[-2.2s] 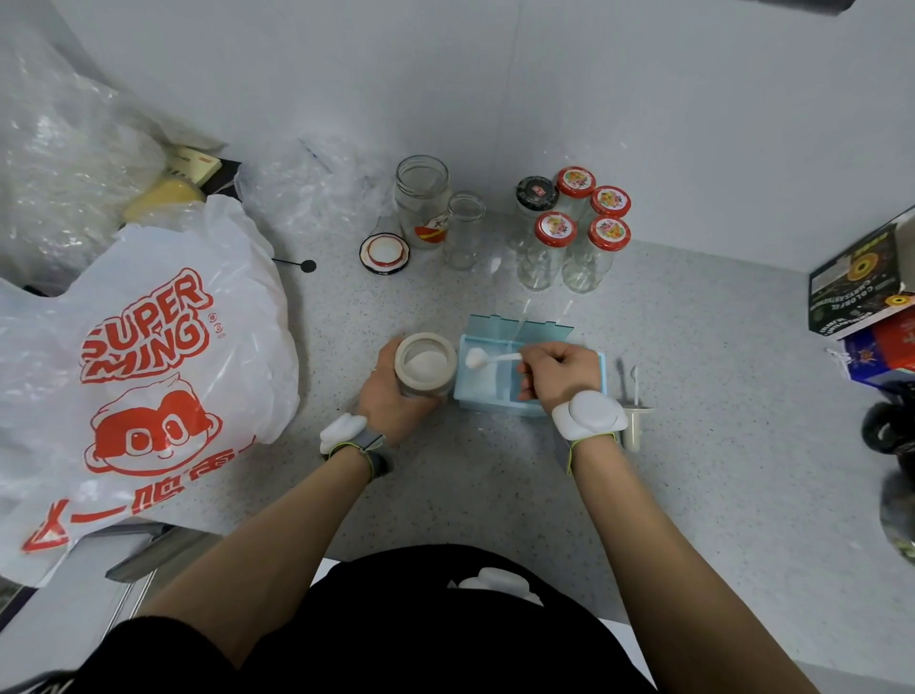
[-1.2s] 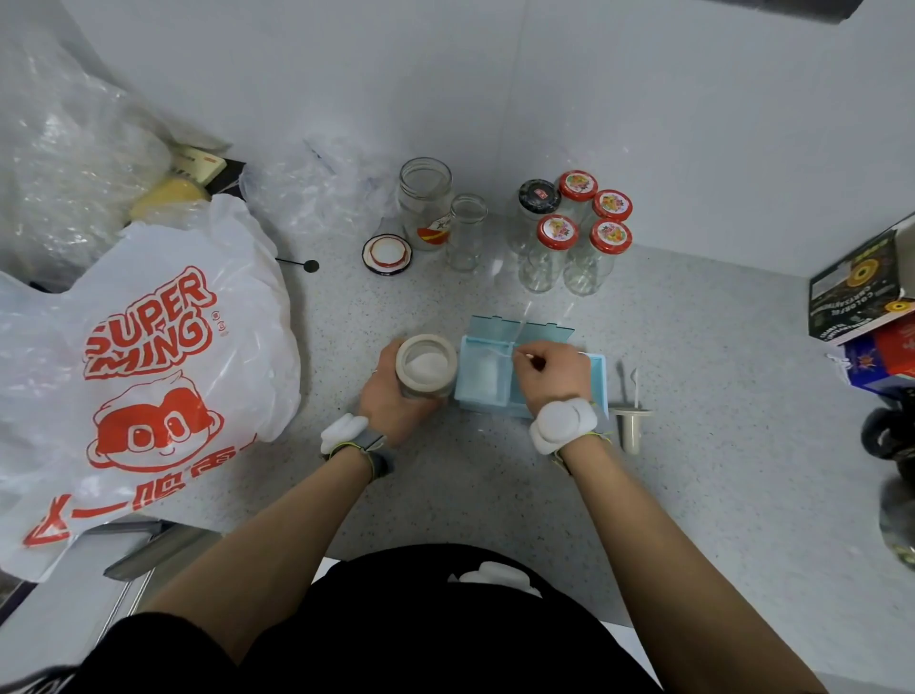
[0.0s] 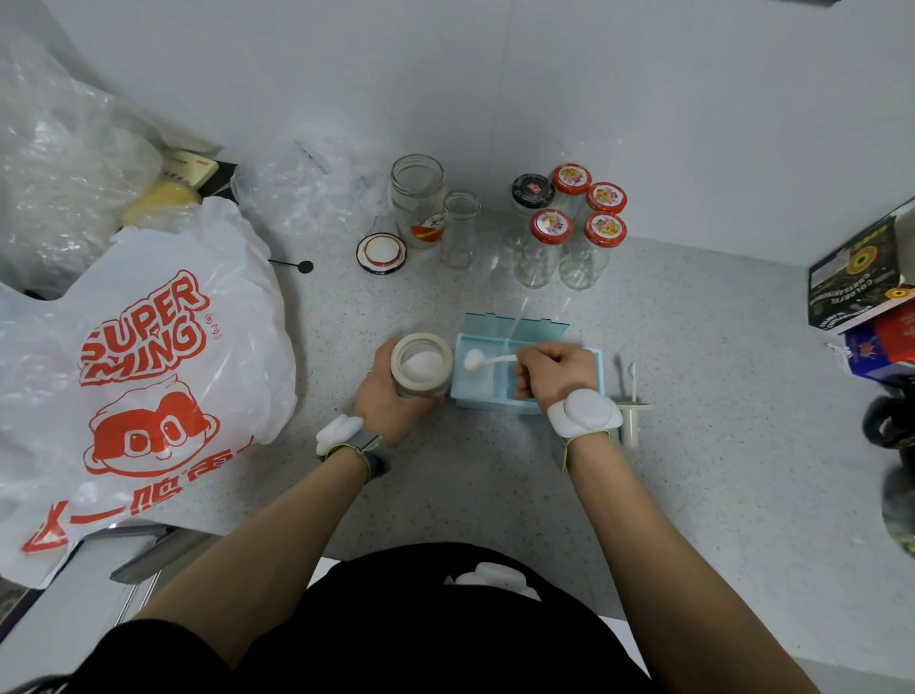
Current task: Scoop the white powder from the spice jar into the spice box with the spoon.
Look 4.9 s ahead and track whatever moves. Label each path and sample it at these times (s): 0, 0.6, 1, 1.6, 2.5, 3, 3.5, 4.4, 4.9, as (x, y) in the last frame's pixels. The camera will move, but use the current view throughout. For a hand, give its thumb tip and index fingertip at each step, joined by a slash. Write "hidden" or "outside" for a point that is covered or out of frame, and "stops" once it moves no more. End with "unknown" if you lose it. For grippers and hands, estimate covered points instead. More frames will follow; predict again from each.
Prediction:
small white plastic spoon: (493, 359) (432, 360) (497, 349) (489, 372) (461, 331) (464, 337) (479, 372) (490, 354) (439, 355)
right hand: (523, 356)/(515, 359) (452, 358)/(446, 357) (508, 341)/(498, 346) (503, 360)/(495, 370) (492, 314)/(482, 326) (484, 329)/(481, 334) (492, 367)/(487, 379) (523, 344)/(514, 350) (461, 349)/(456, 350)

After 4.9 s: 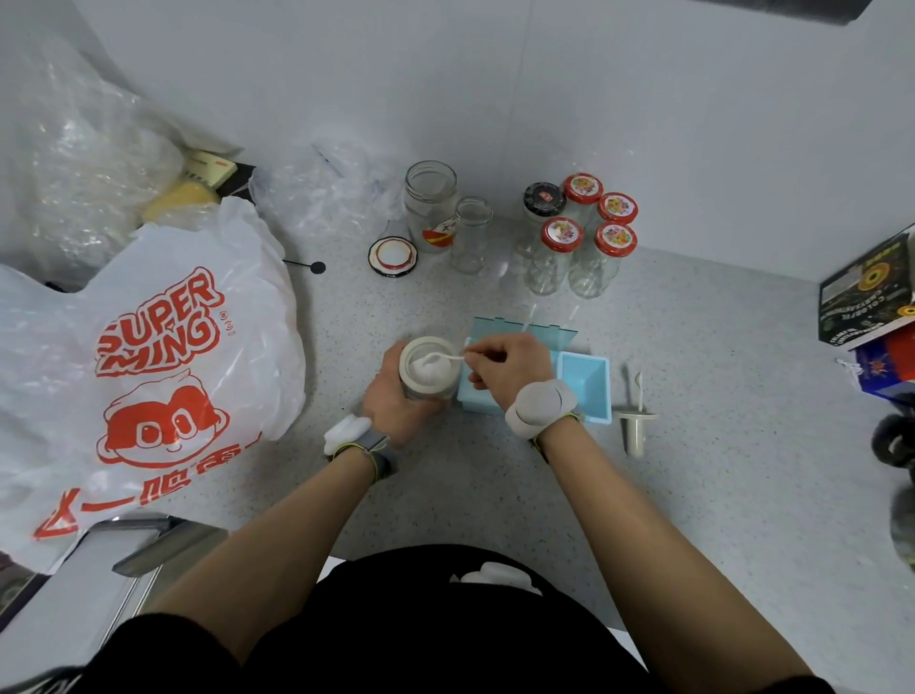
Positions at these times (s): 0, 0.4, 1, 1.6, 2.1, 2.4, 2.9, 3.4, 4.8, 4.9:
small white plastic spoon: (448, 358) (507, 354) (498, 379) (500, 366) (450, 362) (479, 342) (488, 375) (501, 369) (500, 352) (494, 363)
right hand: (469, 352)/(464, 354) (522, 348)/(515, 359) (521, 371)/(516, 378) (529, 358)/(524, 362) (474, 359)/(469, 358) (509, 335)/(503, 338) (498, 369)/(496, 373) (525, 359)/(521, 367) (514, 348)/(510, 356) (504, 365)/(504, 373)

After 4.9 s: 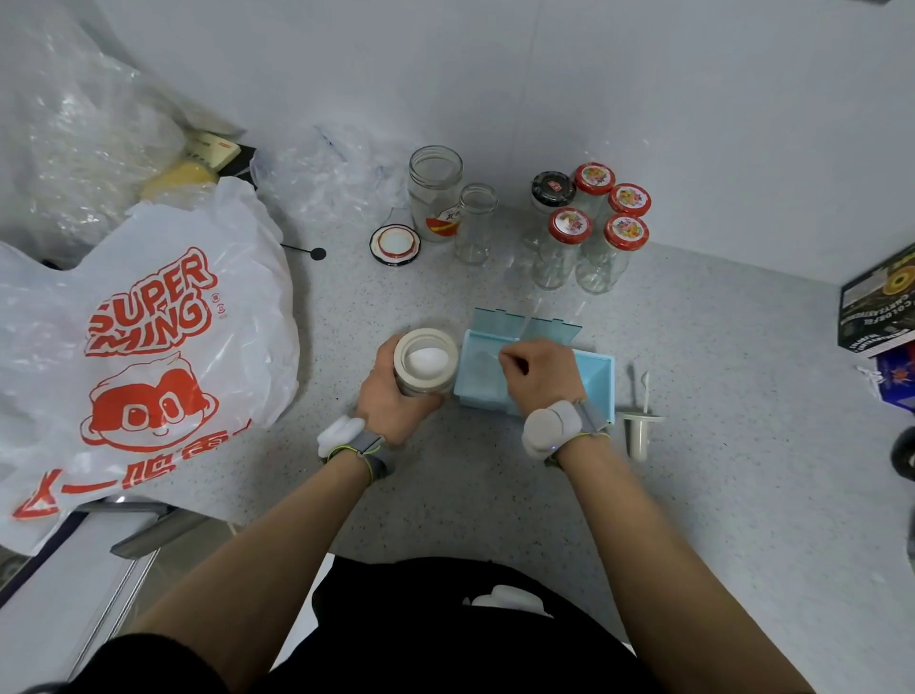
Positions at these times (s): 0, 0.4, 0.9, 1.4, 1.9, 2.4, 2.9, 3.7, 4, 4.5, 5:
small white plastic spoon: (493, 356) (493, 374) (500, 366) (475, 333) (462, 337) (495, 359) (495, 373) (497, 352) (458, 342) (460, 335) (490, 365)
right hand: (504, 359)/(504, 368) (515, 361)/(504, 374) (529, 357)/(518, 363) (510, 319)/(498, 328) (482, 331)/(477, 334) (504, 360)/(500, 367) (516, 366)/(508, 384) (531, 350)/(521, 360) (490, 338)/(479, 343) (487, 340)/(484, 340) (501, 370)/(494, 377)

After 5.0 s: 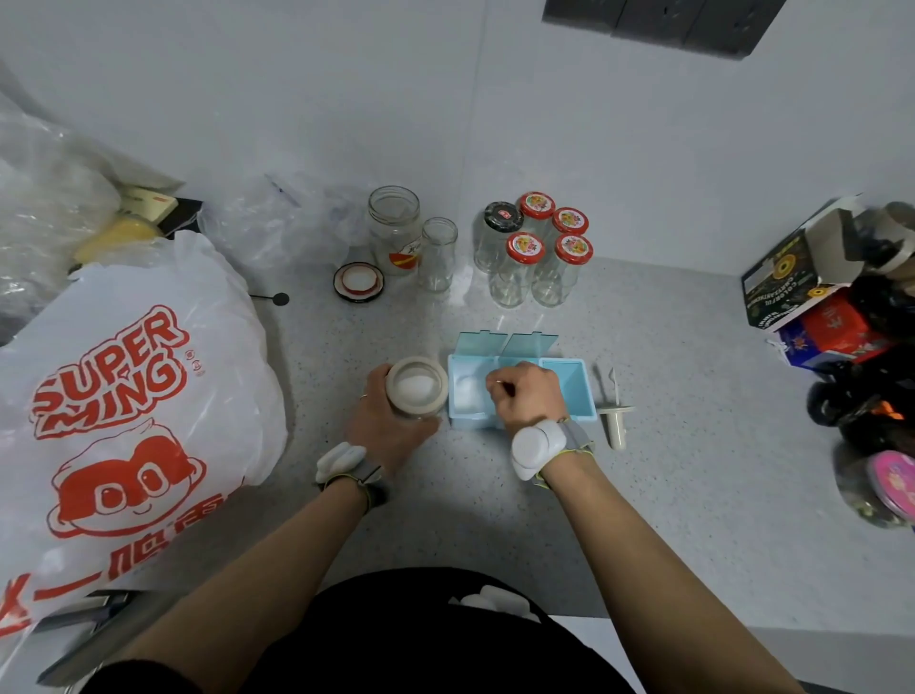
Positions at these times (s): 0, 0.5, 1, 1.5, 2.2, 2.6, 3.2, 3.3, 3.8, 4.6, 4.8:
small white plastic spoon: (480, 382) (485, 394) (490, 389) (466, 358) (489, 366) (488, 378) (488, 395) (488, 394) (488, 384) (446, 370) (490, 369)
right hand: (492, 385)/(485, 393) (505, 390)/(496, 404) (518, 385)/(510, 391) (500, 352)/(492, 357) (498, 367)/(491, 370) (482, 398)/(473, 405) (512, 394)/(505, 401) (512, 393)/(508, 398) (514, 381)/(510, 387) (466, 369)/(460, 370) (504, 368)/(496, 378)

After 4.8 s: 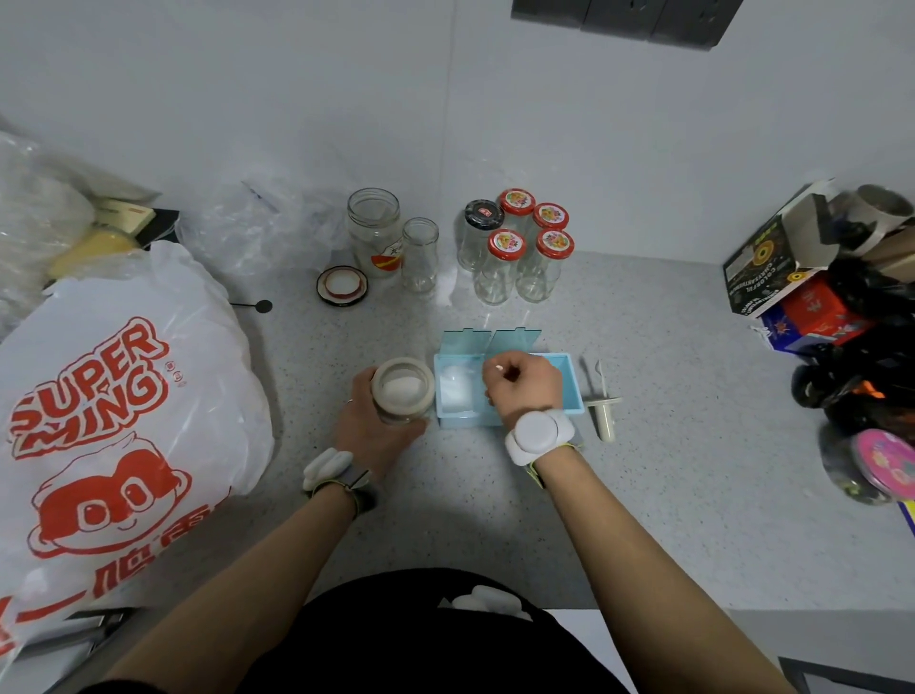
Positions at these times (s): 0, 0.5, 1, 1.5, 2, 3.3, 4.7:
small white plastic spoon: (475, 366) (467, 392) (477, 390) (463, 368) (417, 381) (473, 392) (474, 373)
right hand: (489, 365)/(481, 375) (485, 389)/(476, 403) (499, 386)/(496, 393) (494, 363)/(487, 370) (435, 381)/(428, 379) (497, 386)/(493, 391) (485, 372)/(478, 380)

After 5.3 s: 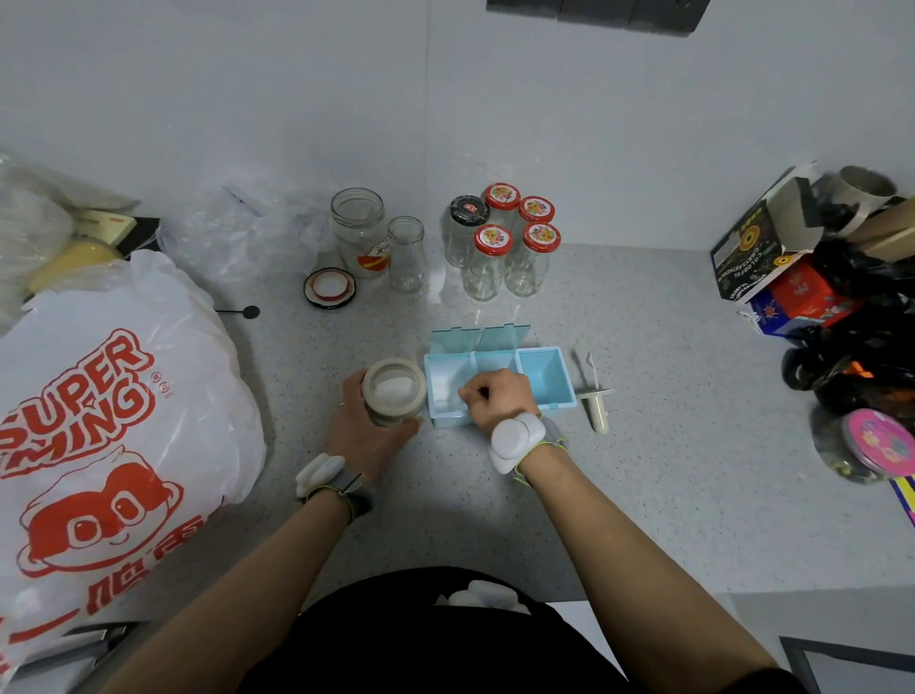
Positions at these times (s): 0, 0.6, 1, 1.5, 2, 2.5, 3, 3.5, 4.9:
small white plastic spoon: (452, 395) (471, 385) (444, 360) (430, 360) (450, 393) (469, 387) (452, 361) (414, 364) (468, 385)
right hand: (464, 388)/(463, 397) (493, 377)/(490, 388) (475, 345)/(467, 356) (450, 357)/(444, 360) (463, 387)/(459, 395) (494, 379)/(494, 386) (484, 348)/(480, 358) (438, 357)/(433, 360) (493, 374)/(488, 388)

